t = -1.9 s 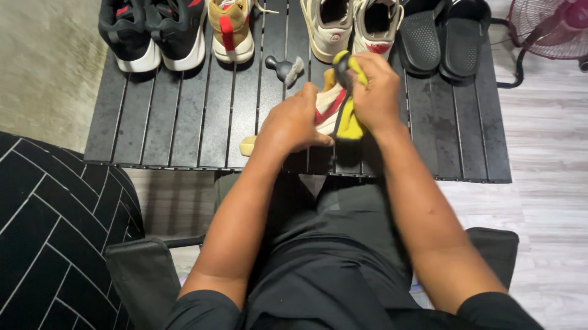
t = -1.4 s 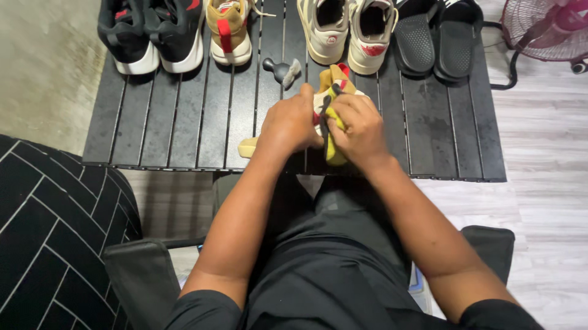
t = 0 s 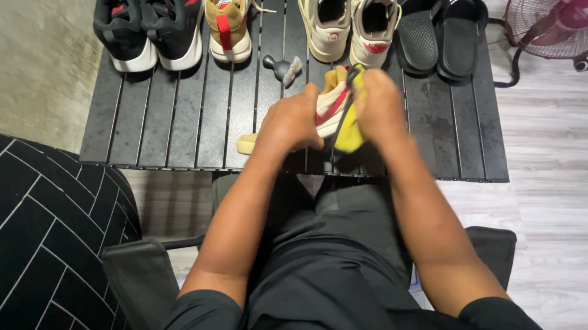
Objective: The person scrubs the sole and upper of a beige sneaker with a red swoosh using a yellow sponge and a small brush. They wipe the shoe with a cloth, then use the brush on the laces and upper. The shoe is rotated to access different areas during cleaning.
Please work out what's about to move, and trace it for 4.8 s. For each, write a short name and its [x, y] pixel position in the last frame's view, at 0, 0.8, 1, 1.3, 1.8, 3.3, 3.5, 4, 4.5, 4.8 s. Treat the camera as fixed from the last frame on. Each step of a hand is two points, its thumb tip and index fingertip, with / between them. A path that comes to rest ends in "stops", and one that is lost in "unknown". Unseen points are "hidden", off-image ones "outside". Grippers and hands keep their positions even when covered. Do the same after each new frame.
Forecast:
yellow and gray cloth: [351, 115] [356, 119] [346, 120] [350, 117] [346, 114] [358, 117] [351, 118] [343, 142] [367, 131] [363, 128]
left hand: [317, 145]/[309, 104] [315, 144]/[310, 102] [323, 147]/[309, 101] [322, 102]/[316, 83] [319, 116]/[316, 89] [317, 133]/[316, 100] stops
right hand: [355, 95]/[358, 78] [357, 107]/[363, 96] [351, 110]/[355, 98] [355, 102]/[360, 93] [351, 97]/[347, 83] [363, 95]/[360, 82] [362, 84]/[363, 73] [354, 119]/[343, 103] [374, 115]/[367, 99] [374, 114]/[367, 98]

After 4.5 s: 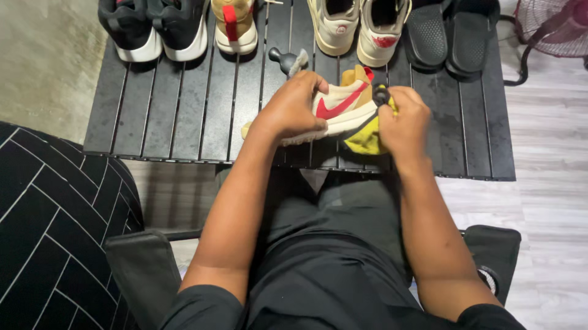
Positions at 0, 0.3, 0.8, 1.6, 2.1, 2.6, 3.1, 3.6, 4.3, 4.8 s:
beige sneaker with red swoosh: [322, 108] [321, 109] [318, 107] [305, 109] [308, 109] [310, 103] [315, 109] [309, 103] [308, 108] [332, 95]
yellow and gray cloth: [370, 126] [367, 124] [357, 122] [335, 117] [345, 117] [325, 130] [367, 126] [311, 110] [341, 118] [295, 119]
left hand: [321, 126]/[320, 92] [321, 125]/[319, 91] [319, 128]/[309, 81] [308, 130]/[283, 116] [307, 129]/[286, 108] [307, 125]/[286, 109] [306, 126]/[286, 109] [307, 125]/[287, 109] [312, 140]/[284, 105] [295, 130]/[279, 108]
right hand: [377, 111]/[372, 94] [378, 110]/[371, 94] [368, 112]/[370, 80] [341, 101]/[320, 83] [349, 107]/[333, 82] [353, 131]/[338, 103] [363, 118]/[358, 96] [335, 113]/[322, 92] [344, 109]/[331, 89] [311, 119]/[298, 102]

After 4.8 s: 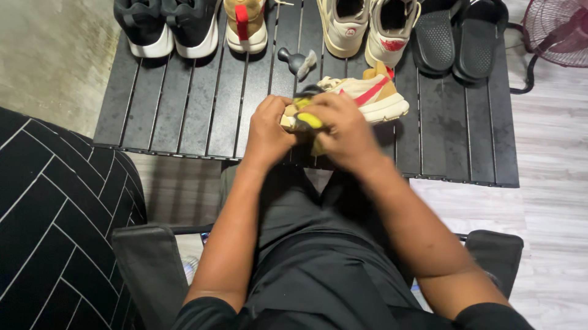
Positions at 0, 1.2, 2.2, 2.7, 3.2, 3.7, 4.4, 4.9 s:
beige sneaker with red swoosh: [347, 98] [336, 105] [337, 99] [338, 95] [341, 97] [338, 98] [338, 98] [331, 101]
yellow and gray cloth: [311, 119] [350, 114] [357, 112] [335, 121] [376, 106] [369, 124] [366, 118] [348, 115]
left hand: [308, 131]/[294, 108] [300, 129]/[290, 108] [313, 118]/[292, 111] [316, 124]/[292, 112] [314, 119]/[289, 112] [313, 117]/[286, 110] [313, 118]/[288, 109] [315, 123]/[288, 111]
right hand: [326, 120]/[314, 103] [345, 103]/[333, 90] [360, 107]/[356, 91] [337, 97]/[335, 88] [380, 72]/[386, 65] [368, 96]/[368, 93] [370, 95]/[378, 87] [336, 87]/[338, 78]

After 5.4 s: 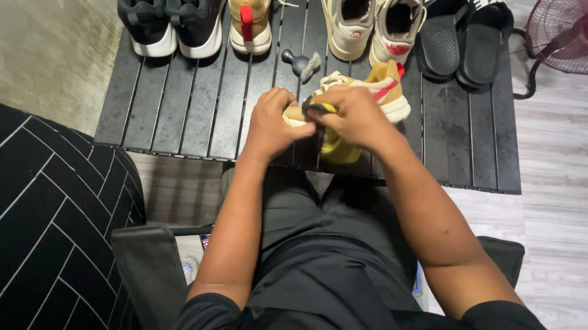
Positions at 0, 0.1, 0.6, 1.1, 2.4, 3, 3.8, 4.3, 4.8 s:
beige sneaker with red swoosh: [349, 92] [337, 102] [346, 96] [333, 103] [316, 110] stops
yellow and gray cloth: [333, 133] [350, 124] [343, 131] [346, 127] [284, 104] [282, 92] [318, 94] [290, 88] [281, 95]
left hand: [318, 123]/[292, 110] [319, 124]/[291, 111] [316, 120]/[288, 108] [302, 120]/[279, 98] [281, 105]/[284, 100] [293, 100]/[297, 97] [300, 109]/[313, 101] [301, 97]/[300, 92] [283, 95]/[289, 87]
right hand: [323, 115]/[320, 104] [339, 101]/[336, 90] [336, 120]/[335, 104] [347, 95]/[348, 89] [325, 141]/[325, 105] [326, 139]/[324, 106] [327, 138]/[331, 115] [328, 140]/[327, 107] [326, 139]/[328, 110]

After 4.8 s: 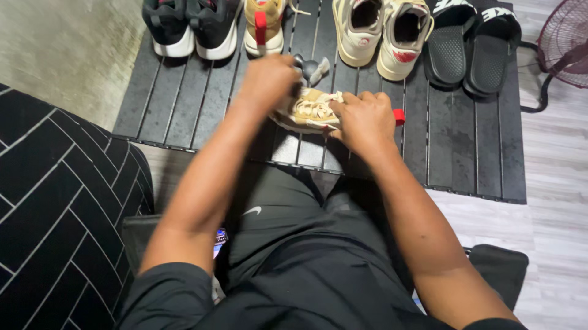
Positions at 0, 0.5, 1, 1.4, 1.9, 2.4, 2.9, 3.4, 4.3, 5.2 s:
yellow and gray cloth: [288, 92] [296, 80] [270, 87] [287, 99] [287, 107] [273, 89] [301, 83] [315, 83] [300, 81] [226, 73]
small black-handled brush: [311, 70] [311, 70] [311, 70] [311, 70] [311, 70] [311, 70] [311, 70] [311, 70] [311, 70] [289, 58]
left hand: [291, 92]/[297, 84] [294, 91]/[294, 91] [288, 106]/[289, 102] [286, 114]/[293, 100] [283, 125]/[289, 107] [282, 103]/[281, 99] [304, 102]/[313, 99] [308, 89]/[311, 83] [300, 82]/[294, 79] [263, 74]/[263, 73]

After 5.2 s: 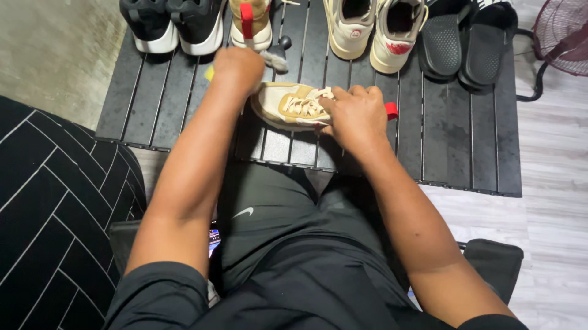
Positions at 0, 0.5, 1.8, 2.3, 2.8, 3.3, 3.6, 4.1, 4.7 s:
beige sneaker with red swoosh: [316, 106] [315, 108] [316, 106] [387, 115] [346, 105] [331, 110] [337, 108] stops
yellow and gray cloth: [214, 72] [214, 73] [419, 67] [437, 86] [327, 111] [368, 101] [378, 99] [362, 110] [377, 101]
small black-handled brush: [277, 55] [295, 55] stops
left hand: [252, 72]/[251, 71] [263, 70]/[261, 68] [403, 108]/[375, 92] [393, 135]/[407, 91] [289, 125]/[291, 111] [302, 114]/[317, 84] [321, 116]/[328, 84] [334, 119]/[350, 97] [318, 110]/[318, 98]
right hand: [321, 131]/[322, 102] [320, 134]/[322, 103] [431, 53]/[440, 43] [434, 85]/[441, 73] [325, 131]/[324, 118] [365, 97]/[376, 78] [367, 86]/[373, 74] [368, 92]/[375, 78] [369, 86]/[379, 75]

